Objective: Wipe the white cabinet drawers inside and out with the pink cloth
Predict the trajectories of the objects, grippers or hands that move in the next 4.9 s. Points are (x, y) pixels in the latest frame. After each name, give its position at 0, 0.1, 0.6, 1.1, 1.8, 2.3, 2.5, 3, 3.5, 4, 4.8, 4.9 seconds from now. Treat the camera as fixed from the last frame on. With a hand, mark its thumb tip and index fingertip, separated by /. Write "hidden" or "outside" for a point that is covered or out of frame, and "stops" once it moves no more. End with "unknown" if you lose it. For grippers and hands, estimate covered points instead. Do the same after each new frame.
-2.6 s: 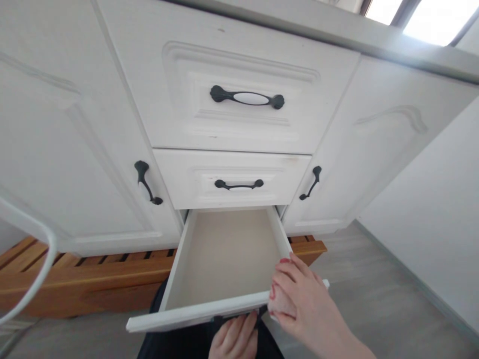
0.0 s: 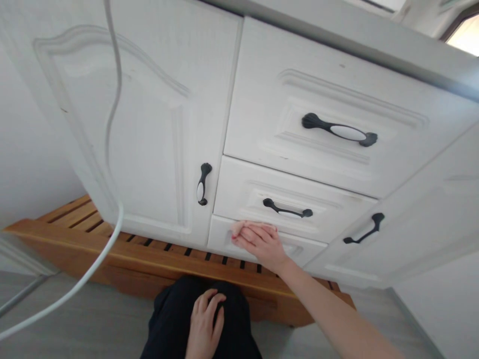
pink and white cloth: (249, 230) (268, 235) (315, 274) (203, 220) (270, 250) (253, 256) (245, 260) (222, 248) (232, 246) (213, 248) (233, 256) (247, 261)
right hand: (253, 243)/(236, 239) (272, 247)/(255, 243) (327, 278)/(310, 267) (199, 237)/(189, 230) (273, 258)/(261, 247) unknown

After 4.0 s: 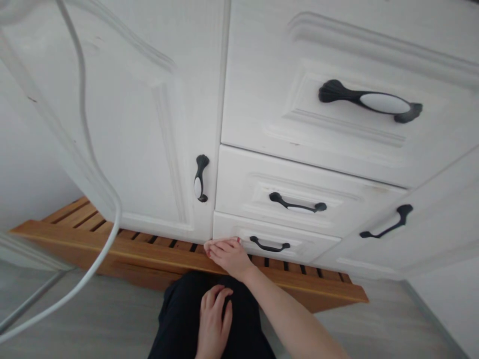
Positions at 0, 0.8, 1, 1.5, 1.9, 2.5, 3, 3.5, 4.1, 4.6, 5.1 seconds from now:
pink and white cloth: (218, 245) (239, 253) (254, 257) (290, 260) (331, 255) (259, 247) (274, 255) (279, 253) (314, 282) (324, 315) outside
left hand: (227, 303)/(231, 293) (228, 305)/(231, 294) (228, 305)/(232, 294) (230, 308)/(233, 294) (230, 306)/(232, 294) (227, 307)/(231, 294) (226, 308)/(229, 294) (228, 308)/(232, 294) (226, 307)/(231, 294) (262, 284)/(270, 269) outside/(319, 337)
right hand: (212, 255)/(209, 253) (245, 262)/(242, 263) (258, 265)/(253, 265) (290, 268)/(289, 269) (327, 260)/(320, 256) (258, 260)/(252, 260) (273, 266)/(269, 266) (280, 263)/(274, 264) (318, 291)/(303, 279) unknown

